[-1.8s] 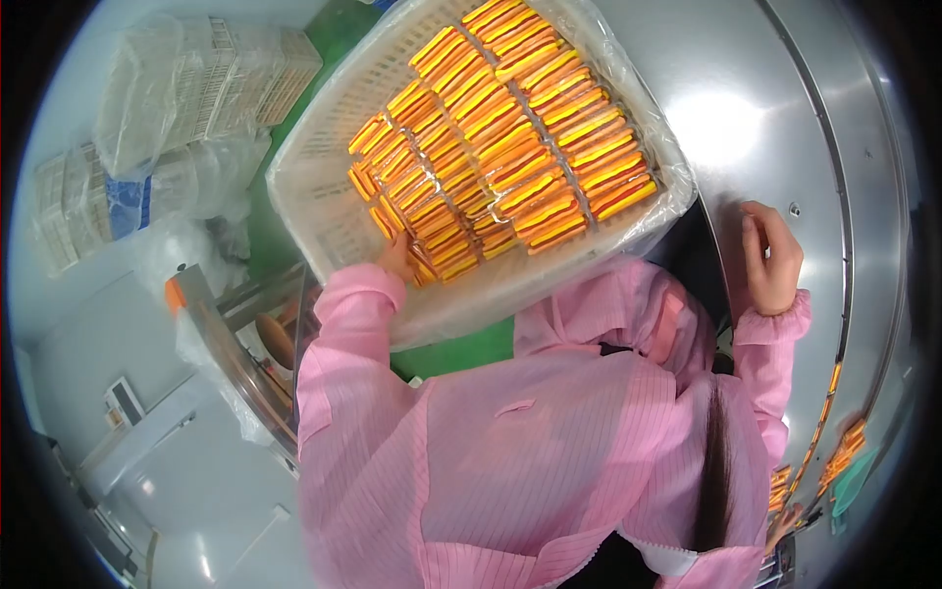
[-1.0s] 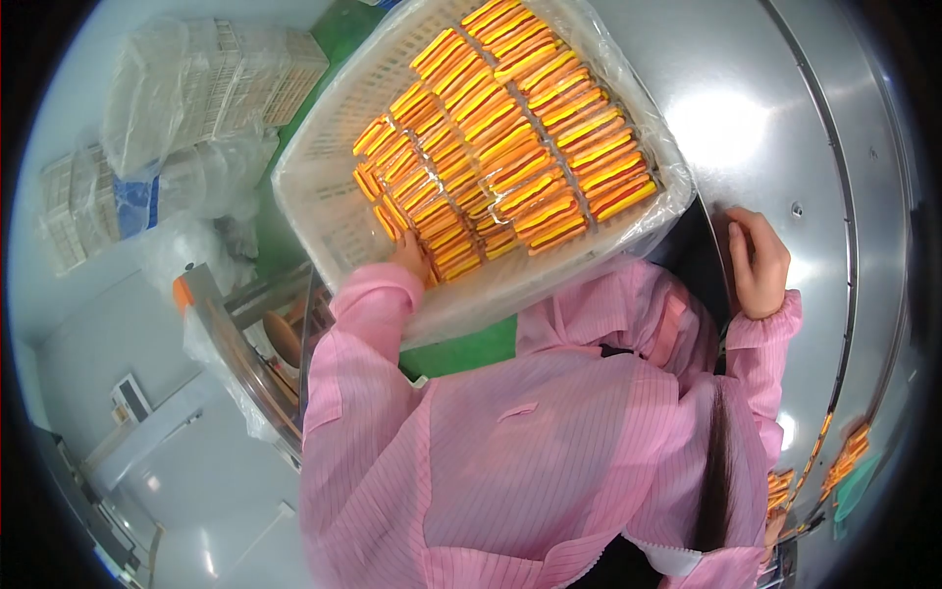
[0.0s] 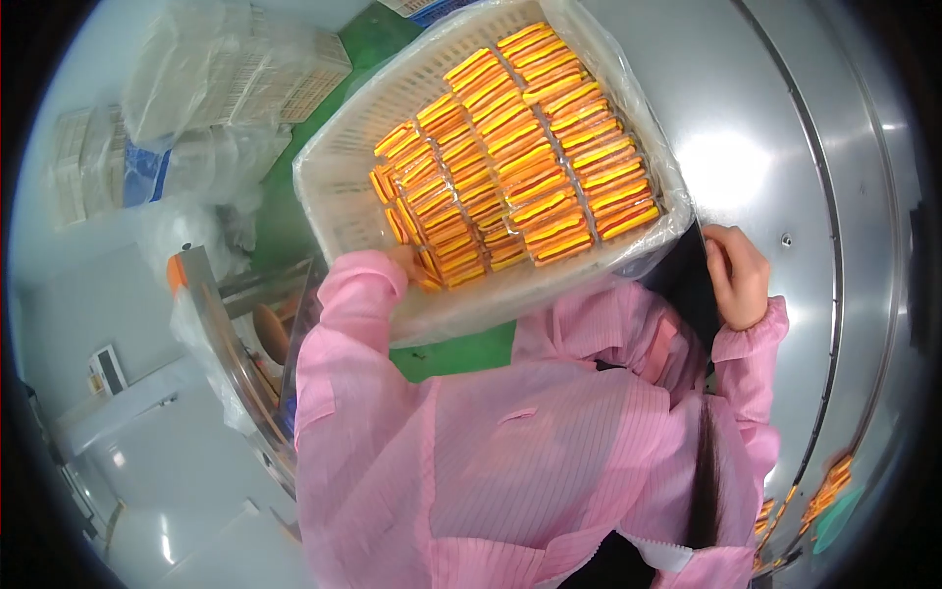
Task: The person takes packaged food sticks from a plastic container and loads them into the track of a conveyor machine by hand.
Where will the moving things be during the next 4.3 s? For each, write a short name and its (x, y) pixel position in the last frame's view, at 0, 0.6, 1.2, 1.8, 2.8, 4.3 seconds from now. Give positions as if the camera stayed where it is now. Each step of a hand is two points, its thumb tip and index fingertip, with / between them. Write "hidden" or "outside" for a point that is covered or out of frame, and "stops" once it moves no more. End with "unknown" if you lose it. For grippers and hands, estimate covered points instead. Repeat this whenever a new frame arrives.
bunch of orange packaged food sticks: (427, 271) (474, 255) (662, 210) (830, 146) (828, 157) hidden
left hand: (421, 278)/(419, 273) (480, 258)/(471, 208) (379, 168)/(373, 165) (454, 118)/(452, 117) (378, 158)/(389, 169) (341, 176)/(337, 170)
right hand: (716, 243)/(711, 233) (509, 248)/(480, 202) (644, 245)/(642, 186) (828, 160)/(842, 157) (823, 168)/(832, 168) (822, 174)/(823, 161)

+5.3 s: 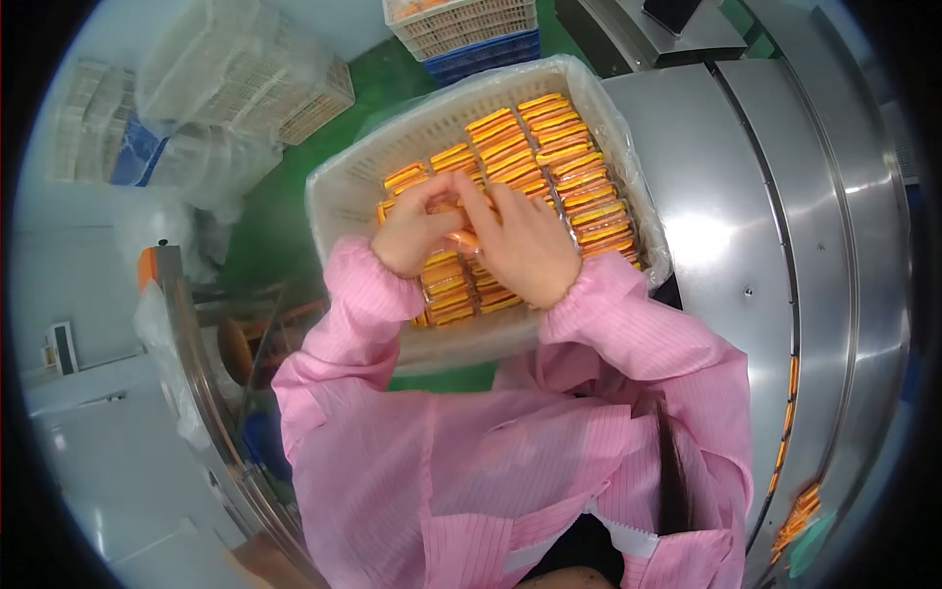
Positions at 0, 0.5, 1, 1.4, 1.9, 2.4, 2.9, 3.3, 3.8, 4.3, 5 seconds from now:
bunch of orange packaged food sticks: (458, 228) (707, 225) (796, 210) (784, 185) (778, 159) (755, 148) (783, 268) hidden hidden hidden hidden
bunch of orange packaged food sticks: hidden hidden hidden (404, 262) (402, 260) (419, 243) (457, 203) (813, 183) (796, 225) (770, 172) (796, 309)
left hand: (469, 211)/(478, 190) (381, 223)/(373, 218) (412, 249)/(403, 244) (410, 254)/(399, 242) (412, 255)/(403, 237) (406, 234)/(395, 221) (442, 212)/(457, 182) (402, 247)/(393, 241) (408, 256)/(400, 242) (405, 259)/(398, 245) (402, 261)/(388, 248)
right hand: (479, 249)/(468, 184) (709, 247)/(701, 194) (790, 213)/(808, 203) (776, 194)/(787, 180) (771, 153)/(784, 156) (750, 143)/(755, 128) (487, 232)/(469, 175) (806, 194)/(812, 177) (792, 230)/(801, 224) (763, 173)/(779, 161) (498, 230)/(495, 220)

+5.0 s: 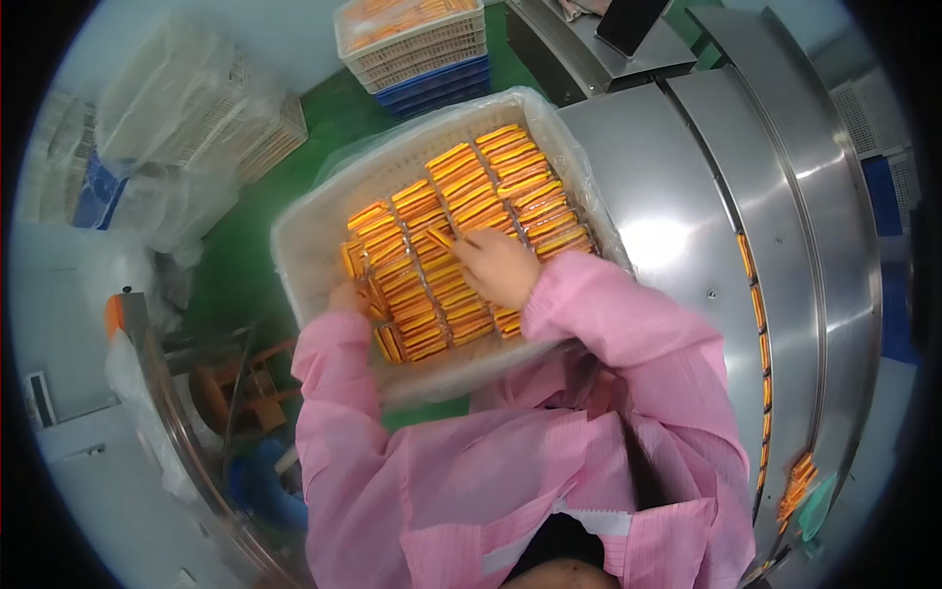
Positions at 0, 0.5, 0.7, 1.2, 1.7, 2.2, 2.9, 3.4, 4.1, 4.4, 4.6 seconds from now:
bunch of orange packaged food sticks: (371, 300) (522, 254) (732, 213) (746, 220) (748, 229) (740, 205) (775, 315) (781, 408) (781, 408) hidden hidden
single orange packaged food stick: (442, 240) (443, 241) (444, 242) (444, 242) (446, 242) (428, 250) (476, 245) (615, 279) hidden hidden hidden
left hand: (371, 301)/(356, 289) (470, 255)/(472, 230) (412, 232)/(414, 216) (422, 248)/(434, 226) (427, 241)/(438, 224) (412, 258)/(416, 240) (454, 261)/(459, 239) (589, 284)/(605, 267) (684, 314)/(694, 282) (336, 272)/(329, 260) (355, 301)/(351, 291)
right hand: (469, 268)/(465, 259) (535, 271)/(535, 242) (719, 226)/(737, 207) (739, 231)/(753, 219) (739, 235)/(754, 227) (732, 215)/(743, 198) (761, 269)/(765, 260) (768, 355)/(774, 346) (773, 385)/(780, 381) (781, 388)/(790, 382) (756, 331)/(759, 317)

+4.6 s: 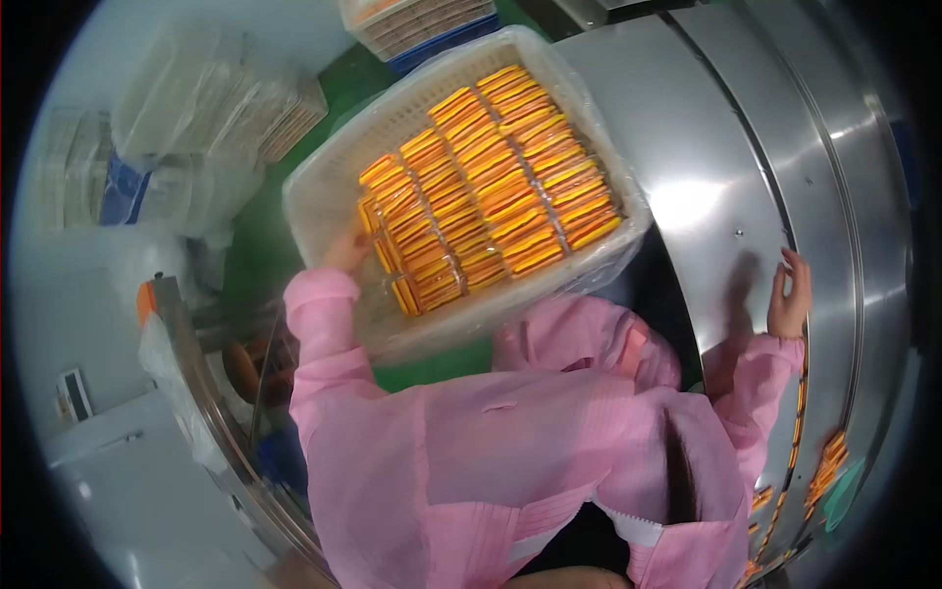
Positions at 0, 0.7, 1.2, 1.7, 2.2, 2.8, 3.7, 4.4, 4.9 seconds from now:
bunch of orange packaged food sticks: hidden hidden hidden hidden hidden hidden hidden (405, 293) (367, 268)
left hand: (367, 251)/(364, 242) (406, 283)/(400, 279) (369, 274)/(365, 269) (374, 265)/(370, 258) (429, 176)/(419, 178) (353, 322)/(359, 326) (371, 274)/(367, 271) (412, 282)/(409, 272) (356, 270)/(353, 255)
right hand: (784, 266)/(786, 250) (614, 222)/(593, 172) (593, 260)/(584, 232) (603, 323)/(597, 297) (690, 126)/(683, 111) (546, 512)/(541, 507) (621, 402)/(616, 397) (585, 353)/(582, 347) (558, 323)/(540, 316)

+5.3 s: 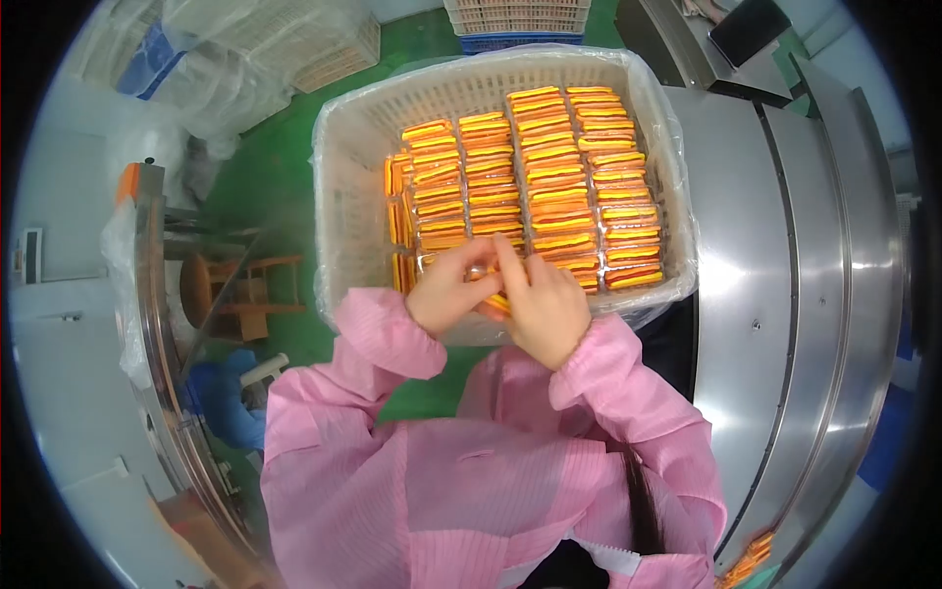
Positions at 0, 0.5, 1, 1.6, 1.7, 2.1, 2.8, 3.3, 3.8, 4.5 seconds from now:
bunch of orange packaged food sticks: (493, 294) (750, 321) (811, 353) (821, 316) (823, 307) (828, 292) (833, 283) (853, 464) stops
bunch of orange packaged food sticks: hidden hidden hidden hidden hidden (431, 139) (447, 139) (743, 342) (865, 316) (825, 265)
left hand: (500, 271)/(504, 251) (393, 144)/(390, 153) (403, 130)/(404, 138) (426, 124)/(431, 127) (422, 126)/(427, 128) (406, 122)/(402, 122) (391, 125)/(395, 129) (624, 254)/(624, 234) (434, 102)/(430, 94) (420, 140)/(414, 142)
right hand: (517, 300)/(505, 245) (741, 327)/(750, 284) (806, 347)/(814, 336) (807, 325)/(817, 321) (806, 318)/(818, 313) (809, 297)/(821, 294) (805, 267)/(812, 265) (765, 279)/(798, 247) (799, 264)/(811, 259) (798, 266)/(809, 265)

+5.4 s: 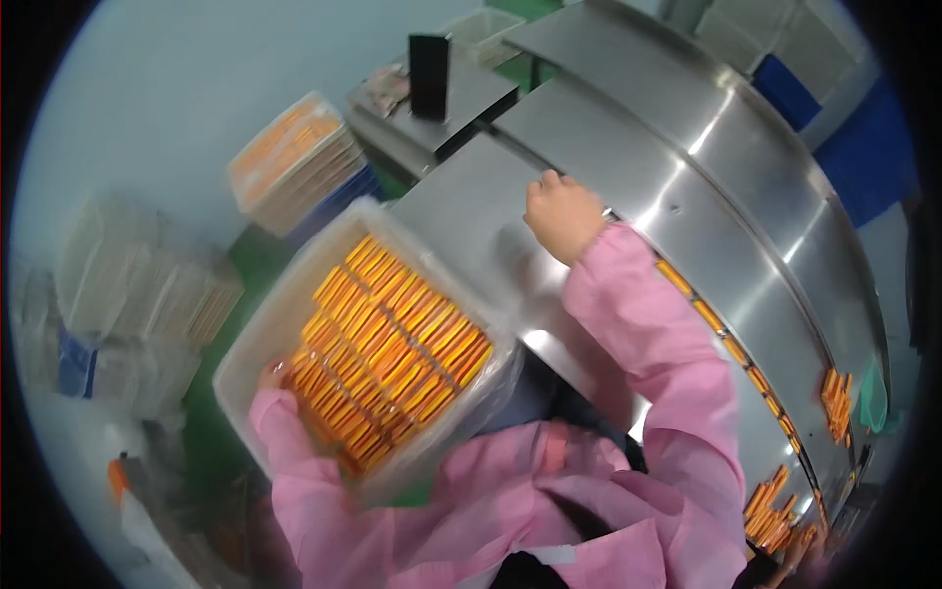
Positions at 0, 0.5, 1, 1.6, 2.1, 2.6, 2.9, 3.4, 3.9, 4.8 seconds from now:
bunch of orange packaged food sticks: (290, 374) (287, 399) (291, 405) (271, 403) (405, 374) (651, 244) (636, 235) (650, 253) (661, 260) hidden
bunch of orange packaged food sticks: hidden hidden hidden hidden hidden hidden hidden (303, 363) (283, 362) (638, 267)
left hand: (287, 362)/(286, 357) (282, 386)/(279, 378) (286, 387)/(284, 383) (259, 419)/(252, 408) (312, 365)/(314, 352) (306, 363)/(305, 364) (308, 374)/(306, 364) (309, 372)/(310, 361) (281, 362)/(284, 356) (282, 362)/(275, 361)
right hand: (545, 213)/(543, 197) (455, 480)/(426, 468) (428, 563)/(414, 545) (386, 580)/(363, 555) (430, 377)/(424, 351) (649, 251)/(662, 241) (638, 246)/(650, 236) (653, 262)/(664, 254) (662, 268)/(676, 259) (628, 284)/(628, 265)

